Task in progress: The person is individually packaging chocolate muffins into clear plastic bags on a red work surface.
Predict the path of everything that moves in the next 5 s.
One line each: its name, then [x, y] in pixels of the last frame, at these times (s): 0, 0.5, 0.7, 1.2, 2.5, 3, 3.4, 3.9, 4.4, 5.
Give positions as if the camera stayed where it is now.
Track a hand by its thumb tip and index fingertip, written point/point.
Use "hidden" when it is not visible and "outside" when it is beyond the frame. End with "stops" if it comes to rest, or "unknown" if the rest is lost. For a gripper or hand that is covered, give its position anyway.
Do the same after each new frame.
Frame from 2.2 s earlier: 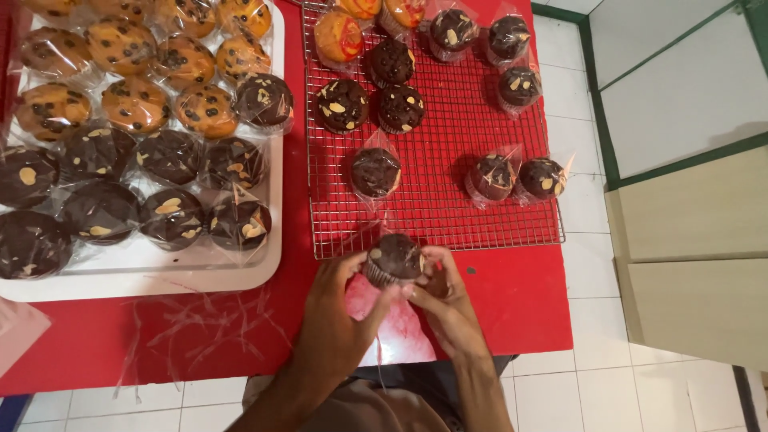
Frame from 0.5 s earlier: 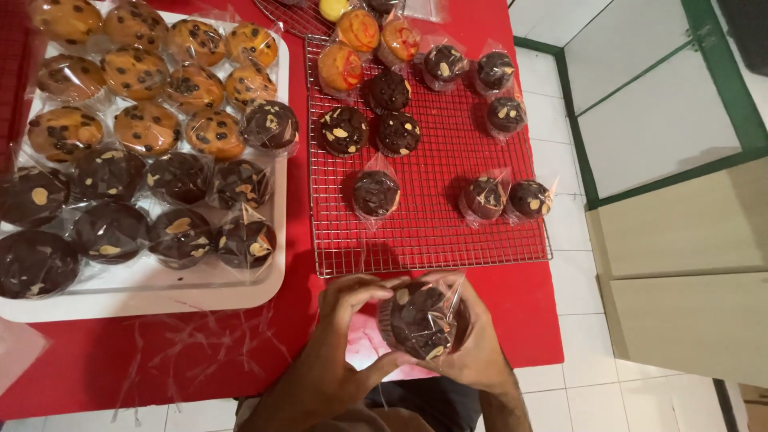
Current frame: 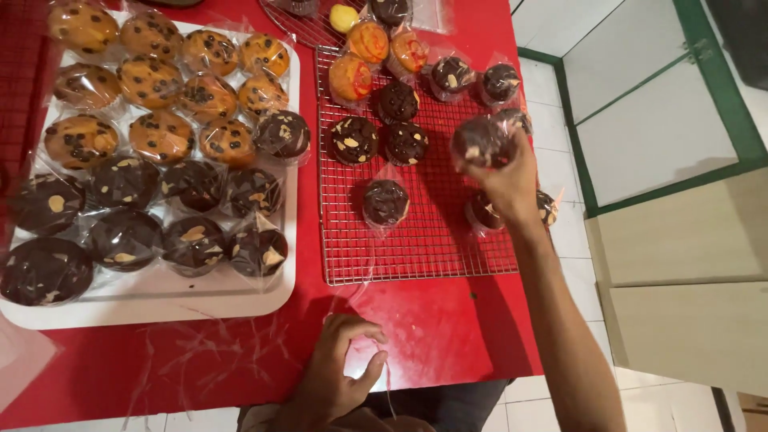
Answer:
wrapped chocolate almond muffin: [482, 143] [469, 121] stops
clear plastic bag: hidden hidden hidden hidden outside [365, 345] [389, 325] [410, 329] [415, 326] [446, 330]
left hand: [383, 352]/[380, 334] [377, 347]/[375, 336] [375, 347]/[372, 335] [353, 321]/[364, 315] outside [322, 363]/[339, 349] [367, 367]/[335, 294] [361, 320]/[340, 285] [429, 377]/[386, 354] [444, 342]/[443, 342]
right hand: [457, 168]/[488, 131] [446, 138]/[483, 116] [451, 148]/[470, 127] [405, 179]/[428, 127] [443, 293]/[441, 261] [402, 370]/[401, 315] [439, 315]/[434, 318] [449, 329]/[451, 330] [454, 331]/[458, 333] [469, 349]/[486, 339]

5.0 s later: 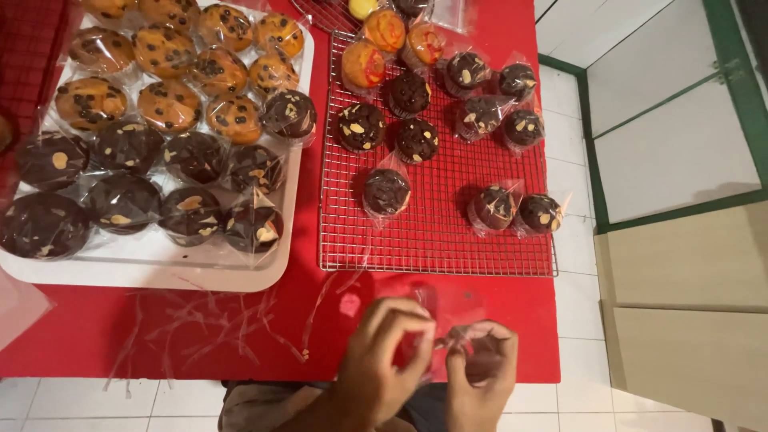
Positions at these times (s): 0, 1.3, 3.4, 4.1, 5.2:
clear plastic bag: [432, 318] [476, 312] [450, 342] [429, 339] [368, 311]
left hand: [428, 328]/[426, 327] [454, 313]/[454, 310] [418, 335]/[463, 281] [428, 316]/[459, 283] [363, 264]/[386, 234]
right hand: [454, 341]/[472, 331] [495, 428]/[498, 377] [502, 378]/[474, 302] [494, 373]/[444, 303] [420, 385]/[385, 317]

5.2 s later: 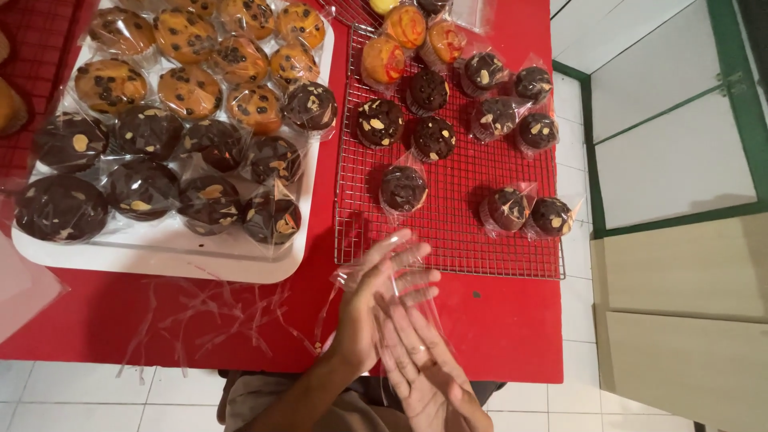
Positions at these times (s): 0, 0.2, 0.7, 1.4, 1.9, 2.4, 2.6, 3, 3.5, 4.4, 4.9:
clear plastic bag: [390, 306] [363, 282] [345, 276] [353, 283] [363, 273] [391, 268] [409, 274] [442, 270] [488, 269] [533, 285] [565, 273]
chocolate almond muffin: [433, 138] [433, 138] [433, 138] [436, 135] [541, 256] [455, 363] [458, 354] [483, 358] [514, 369] [529, 373] [538, 377]
left hand: [385, 259]/[406, 231] [348, 237]/[374, 211] [286, 211]/[336, 180] [282, 205]/[351, 181] [293, 200]/[358, 176] [356, 220]/[407, 185] [380, 233]/[427, 189] [446, 324]/[434, 244] [451, 354]/[456, 339] [494, 367]/[489, 374] [517, 352]/[521, 349]
right hand: [447, 381]/[408, 312] [444, 373]/[411, 330] [428, 180]/[475, 122] [418, 152]/[451, 127] [504, 276]/[547, 221] [444, 411]/[469, 321] [442, 399]/[480, 319] [444, 388]/[517, 317] [472, 394]/[554, 338] [476, 401]/[567, 353] [476, 394]/[590, 370]

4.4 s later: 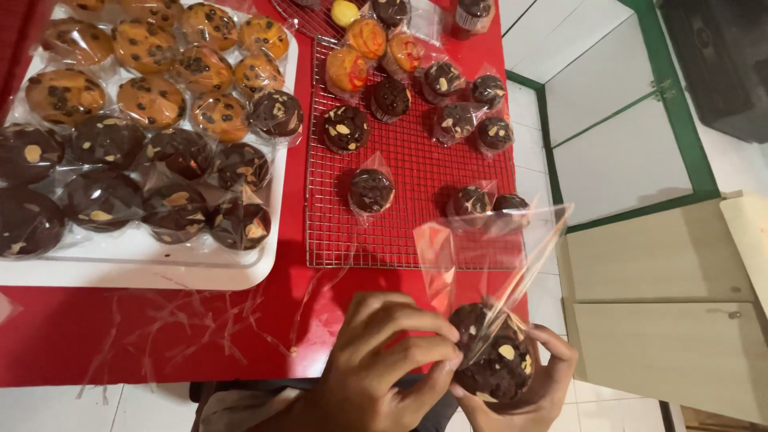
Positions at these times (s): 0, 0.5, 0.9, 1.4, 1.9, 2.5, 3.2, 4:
clear plastic bag: [490, 270] [516, 256] [535, 268] [551, 272] [550, 285] [575, 280] [567, 278] [515, 260]
chocolate almond muffin: [491, 353] [499, 355] [510, 354] [519, 351] [530, 353] [530, 345] [553, 345] [527, 372]
left hand: [456, 345]/[451, 351] [474, 328]/[477, 325] [507, 398]/[507, 345] [514, 357]/[529, 346] [516, 376]/[530, 378] [520, 370]/[544, 354] [479, 349]/[483, 343] [464, 322]/[534, 241]
right hand: [445, 384]/[525, 333] [445, 378]/[545, 345] [453, 356]/[554, 353] [466, 363]/[566, 364] [517, 345]/[582, 360] [499, 324]/[572, 361] [504, 373]/[592, 349] [470, 403]/[563, 345]

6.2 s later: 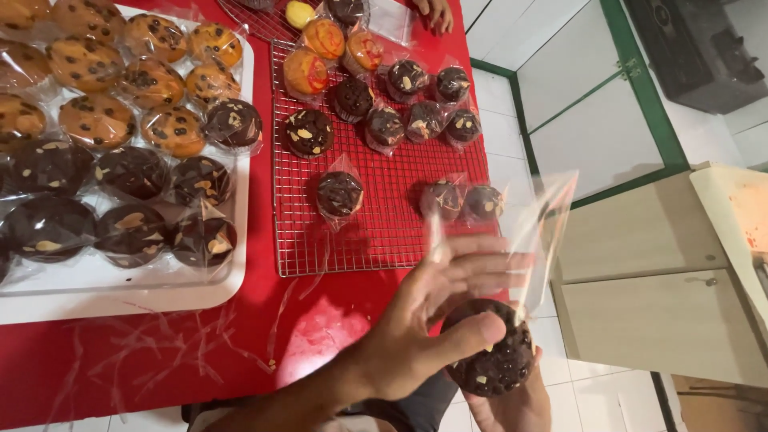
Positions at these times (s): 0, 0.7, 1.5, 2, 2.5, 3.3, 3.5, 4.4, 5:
clear plastic bag: [498, 250] [518, 262] [515, 279] [509, 298] [500, 302] [493, 287] [491, 290] [505, 305] [492, 339]
chocolate almond muffin: hidden [491, 349] [479, 331] [489, 324] [482, 323] [460, 313] [463, 318] [500, 337] [482, 357]
left hand: [495, 326]/[502, 250] [443, 318]/[466, 297] [468, 331]/[458, 328] [462, 357]/[467, 352] [452, 343]/[443, 342] [448, 349]/[442, 321] [433, 340]/[443, 324] [440, 343]/[439, 335] [501, 418]/[517, 289]

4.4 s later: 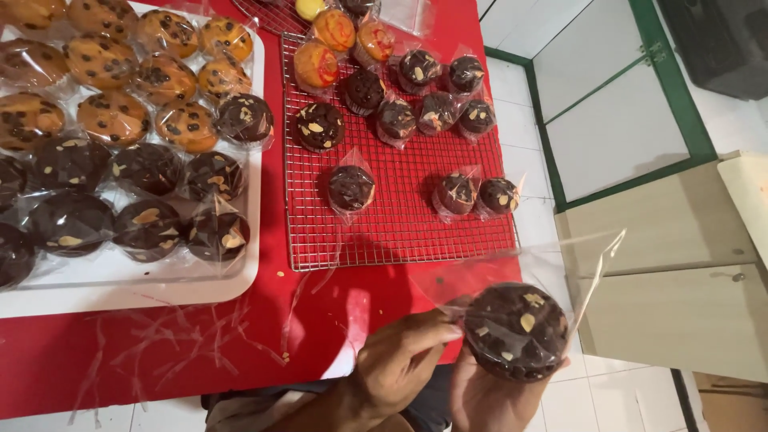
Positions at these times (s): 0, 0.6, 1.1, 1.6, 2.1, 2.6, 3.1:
clear plastic bag: [522, 298] [510, 331] [483, 292] [469, 288] [476, 274] [490, 278] [520, 292]
chocolate almond muffin: [516, 330] [499, 350] [479, 318] [469, 319] [477, 316] [487, 321] [506, 321]
left hand: [454, 335]/[454, 327] [519, 411]/[536, 281] [520, 349]/[505, 267] [513, 356]/[493, 269] [492, 360]/[479, 259] [463, 356]/[451, 261] [473, 370]/[439, 313]

